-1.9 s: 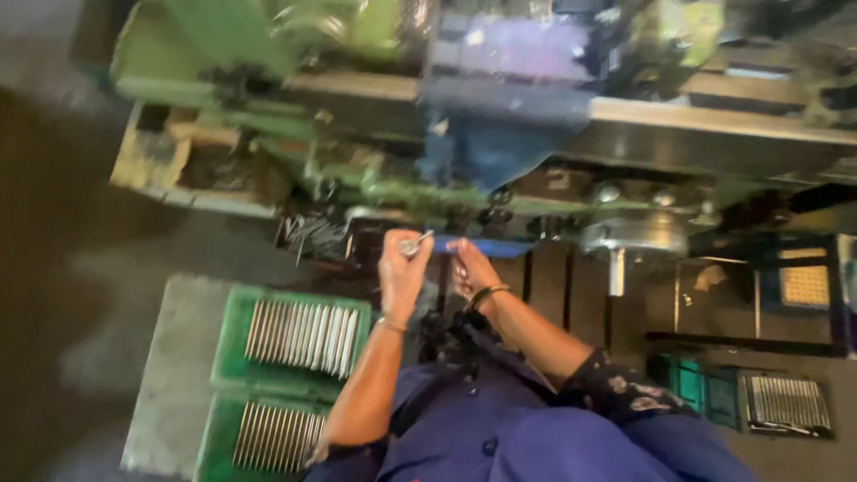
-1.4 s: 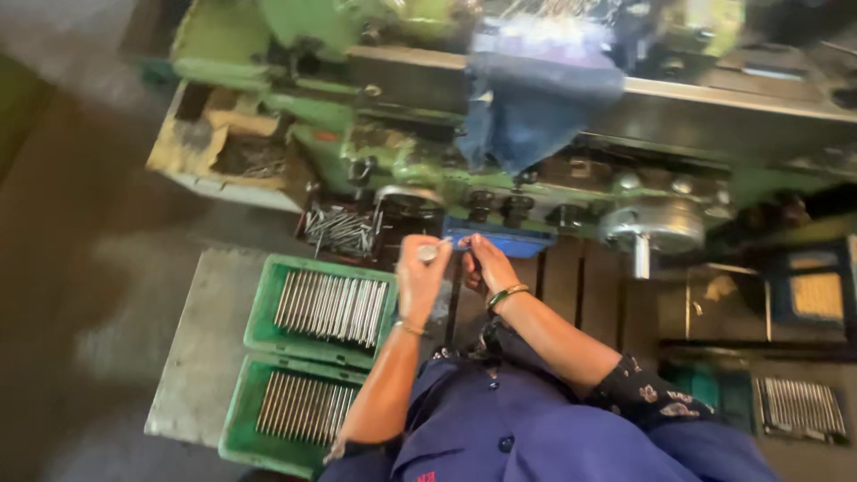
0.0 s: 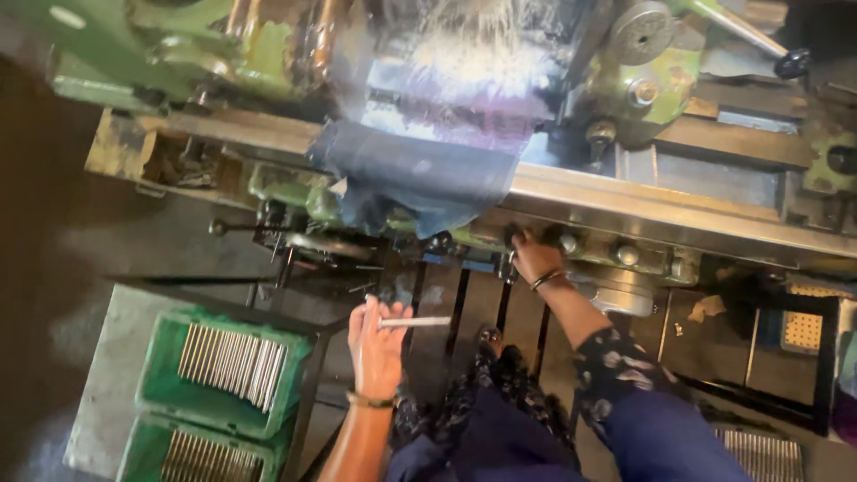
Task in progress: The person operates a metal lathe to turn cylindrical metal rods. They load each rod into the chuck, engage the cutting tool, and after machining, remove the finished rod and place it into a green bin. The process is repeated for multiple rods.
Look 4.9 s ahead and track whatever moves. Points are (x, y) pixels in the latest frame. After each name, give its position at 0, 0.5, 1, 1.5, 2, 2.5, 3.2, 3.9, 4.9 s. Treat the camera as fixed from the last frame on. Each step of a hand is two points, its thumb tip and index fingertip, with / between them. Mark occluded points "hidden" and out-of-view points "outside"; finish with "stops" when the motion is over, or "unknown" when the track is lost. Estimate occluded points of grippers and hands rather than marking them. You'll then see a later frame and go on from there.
steel rod: (410, 321) (418, 288) (407, 285) (396, 283) (393, 280) (402, 296) (367, 300) (395, 318) (333, 326)
ring-shaped metal drive dog: (372, 316) (387, 281) hidden hidden hidden hidden hidden (366, 286) (333, 326)
small hex key: hidden (462, 320) (444, 315) (450, 306) (455, 315) (438, 309) hidden hidden hidden
flat metal gauge: hidden (448, 284) (436, 279) (445, 269) (441, 273) (429, 273) (489, 267) hidden hidden
left hand: (368, 306)/(374, 311) (371, 280)/(397, 293) (371, 270)/(386, 277) (334, 259)/(345, 243) (365, 261)/(362, 254) (356, 265)/(363, 263) (332, 281)/(312, 282) (377, 267)/(378, 275) (359, 312)/(343, 323)
right hand: (510, 250)/(513, 232) (449, 290)/(456, 275) (430, 289)/(435, 264) (440, 274)/(445, 249) (443, 281)/(451, 256) (424, 281)/(428, 256) (485, 245)/(484, 247) (435, 245)/(425, 258) (384, 299)/(377, 309)

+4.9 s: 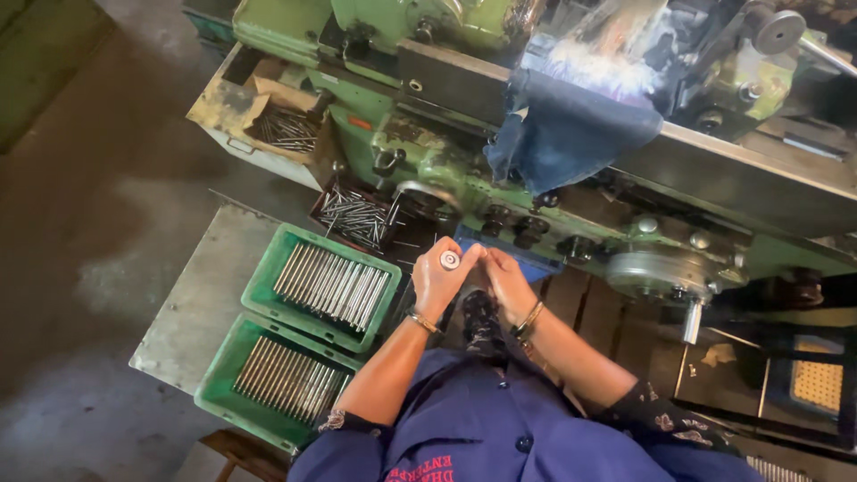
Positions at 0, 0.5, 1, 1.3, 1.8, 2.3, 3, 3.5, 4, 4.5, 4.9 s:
steel rod: (450, 260) (433, 257) (408, 285) hidden hidden hidden hidden hidden hidden hidden hidden
steel rod: hidden hidden hidden hidden hidden hidden (400, 276) (430, 277) (437, 293) (409, 275) (435, 250)
ring-shaped metal drive dog: (450, 260) (433, 257) (496, 228) (486, 266) (474, 269) (447, 281) (401, 275) (429, 277) (437, 293) (444, 245) (449, 215)
small hex key: hidden (466, 262) (509, 288) (510, 319) (501, 319) (483, 326) hidden hidden (463, 307) hidden hidden
left hand: (478, 249)/(457, 260) (456, 250)/(444, 255) (414, 290)/(410, 285) (349, 283)/(348, 262) (301, 344)/(296, 332) (337, 373)/(340, 372) (371, 269)/(409, 266) (403, 260)/(439, 277) (440, 288)/(445, 283) (478, 318)/(466, 317) (493, 314)/(472, 297)
right hand: (484, 254)/(475, 263) (464, 259)/(460, 265) (522, 236)/(517, 238) (511, 269)/(508, 273) (499, 270)/(497, 272) (472, 278)/(470, 282) (428, 275)/(426, 272) (455, 287)/(452, 281) (484, 296)/(459, 308) (463, 322)/(484, 353) (491, 304)/(501, 331)

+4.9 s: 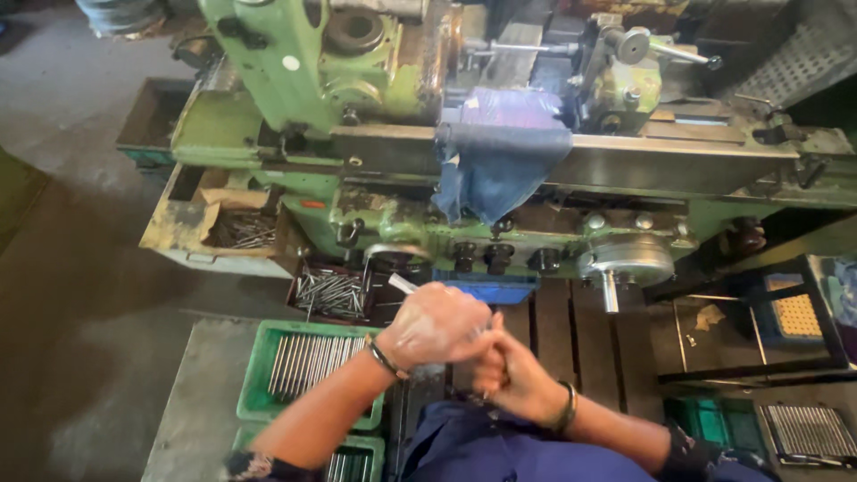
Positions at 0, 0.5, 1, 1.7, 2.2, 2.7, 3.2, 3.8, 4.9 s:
steel rod: (522, 48) (522, 48) (522, 48) (521, 63) (513, 78) (504, 91) (510, 89) (511, 88) hidden
steel rod: (419, 295) (456, 228) (526, 27) (502, 56) (515, 49) (515, 43) (521, 44) stops
ring-shaped metal drive dog: (423, 251) (423, 221) (498, 23) (472, 57) (491, 47) stops
tailstock lever with black knob: (680, 54) (680, 54) (665, 58) (658, 64) (660, 65) (663, 61) (658, 62) (666, 54) (675, 54)
left hand: (488, 337)/(465, 327) (441, 239)/(438, 230) (509, 37)/(515, 46) (506, 49)/(506, 58) (503, 55)/(502, 63) (502, 51)/(498, 60) (500, 53)/(497, 61) (497, 56)/(497, 62) (492, 63)/(500, 74)
right hand: (485, 330)/(502, 352) (646, 188)/(629, 193) (689, 67)/(690, 68) (682, 81)/(688, 93) (682, 82)/(689, 94) (685, 78)/(690, 91) (680, 78)/(686, 92) (689, 67)/(693, 72) (748, 227)/(741, 220)

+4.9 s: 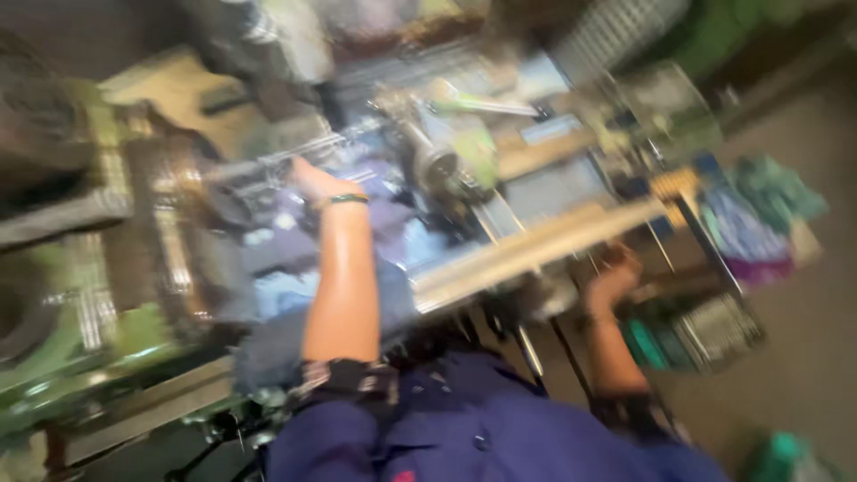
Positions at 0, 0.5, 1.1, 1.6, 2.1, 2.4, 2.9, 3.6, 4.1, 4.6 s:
steel rod: hidden (301, 360) outside outside outside outside outside outside outside outside
ring-shaped metal drive dog: hidden (265, 321) outside outside outside outside outside outside outside (366, 440)
left hand: (285, 154)/(304, 151) (289, 338)/(283, 313) outside outside outside outside (371, 477)/(346, 464) (389, 471)/outside (351, 480)/outside outside
right hand: (635, 247)/(627, 240) (563, 241)/(571, 242) (495, 339)/(510, 324) (489, 310)/(484, 290) (494, 316)/(481, 294) (493, 313)/(491, 303) (473, 337)/(475, 331) (392, 441)/(406, 461) (370, 462)/(368, 471) (393, 432)/(394, 427)

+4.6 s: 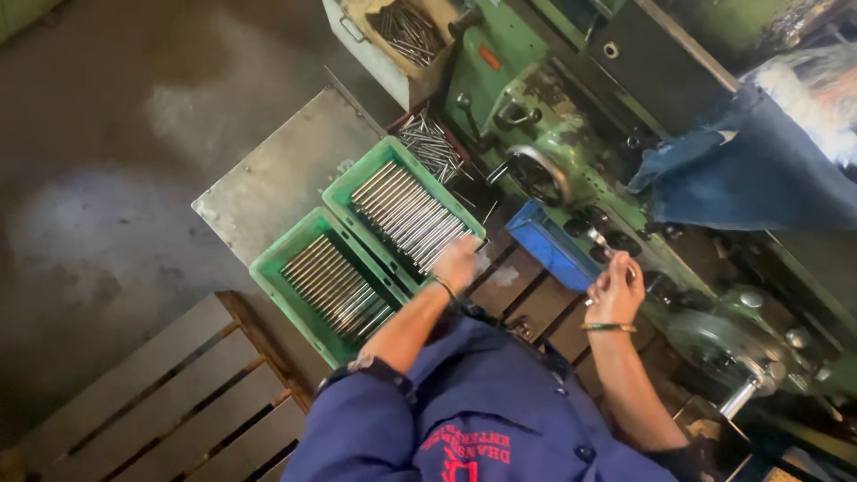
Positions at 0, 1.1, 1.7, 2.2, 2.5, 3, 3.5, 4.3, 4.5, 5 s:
steel rod: hidden hidden (361, 262) (513, 260) (529, 261) (550, 256) (569, 259) (590, 238) (596, 250) (491, 252)
ring-shaped metal drive dog: (596, 237) (546, 274) (512, 281) (512, 259) (529, 261) (549, 256) (568, 259) (513, 236) (502, 231) (476, 220)
small hex key: hidden hidden hidden hidden hidden hidden hidden hidden (553, 335) (610, 289)
left hand: (476, 252)/(475, 239) (381, 301)/(381, 295) (356, 253)/(357, 243) (489, 237)/(526, 238) (520, 233)/(541, 263) (541, 227)/(561, 258) (564, 227)/(582, 262) (629, 322)/(622, 315) (619, 343)/(614, 329) (502, 210)/(491, 215)
right hand: (623, 256)/(618, 256) (575, 283)/(569, 287) (539, 290)/(537, 289) (535, 281)/(537, 272) (547, 285)/(554, 275) (573, 281)/(573, 271) (594, 287)/(593, 276) (588, 304)/(584, 344) (559, 321)/(554, 344) (621, 299)/(597, 305)

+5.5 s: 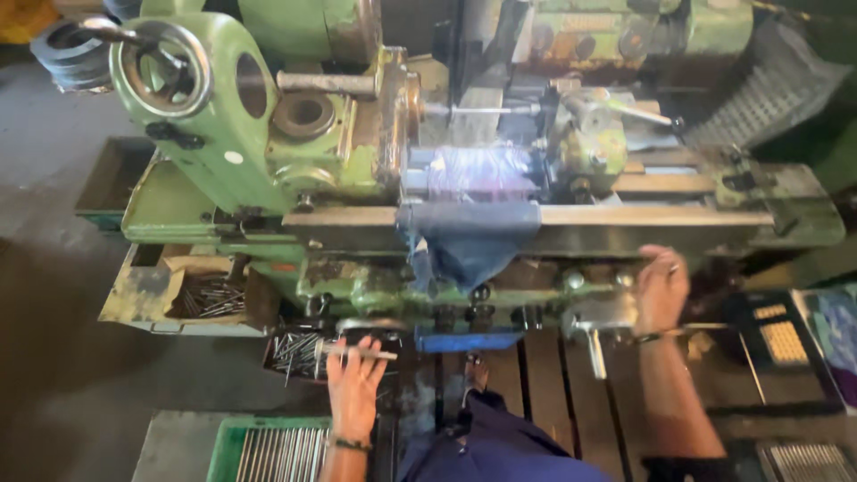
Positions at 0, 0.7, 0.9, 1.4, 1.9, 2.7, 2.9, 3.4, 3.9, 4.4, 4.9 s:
steel rod: (478, 110) (478, 110) (478, 110) (478, 110) (492, 107) (486, 126) (485, 131) (482, 142) (482, 144) (494, 123) (516, 87)
steel rod: (359, 352) (507, 101) (504, 109) (501, 107) (496, 102) (479, 107) stops
ring-shaped metal drive dog: (321, 349) (477, 99) (477, 110) (472, 108) (468, 99) (457, 110) stops
tailstock lever with black knob: (643, 115) (629, 113) (629, 116) (629, 118) (629, 114) (625, 122) (626, 122) (623, 119) (623, 115) (645, 110) (645, 110)
left hand: (352, 353)/(346, 339) (491, 100)/(499, 111) (488, 111)/(495, 118) (484, 109)/(488, 121) (480, 101)/(483, 111) (467, 108)/(465, 119) (469, 112)/(465, 123) (468, 112)/(467, 113) (466, 114)/(465, 117) (463, 119)/(463, 128) (519, 115)/(511, 93)
right hand: (664, 254)/(646, 254) (647, 120)/(655, 126) (649, 125)/(657, 129) (652, 131)/(657, 133) (654, 124)/(657, 127) (650, 139)/(659, 150) (651, 138)/(659, 149) (647, 140)/(656, 151) (646, 134)/(654, 148) (745, 137)/(738, 129) (677, 270)/(670, 286)

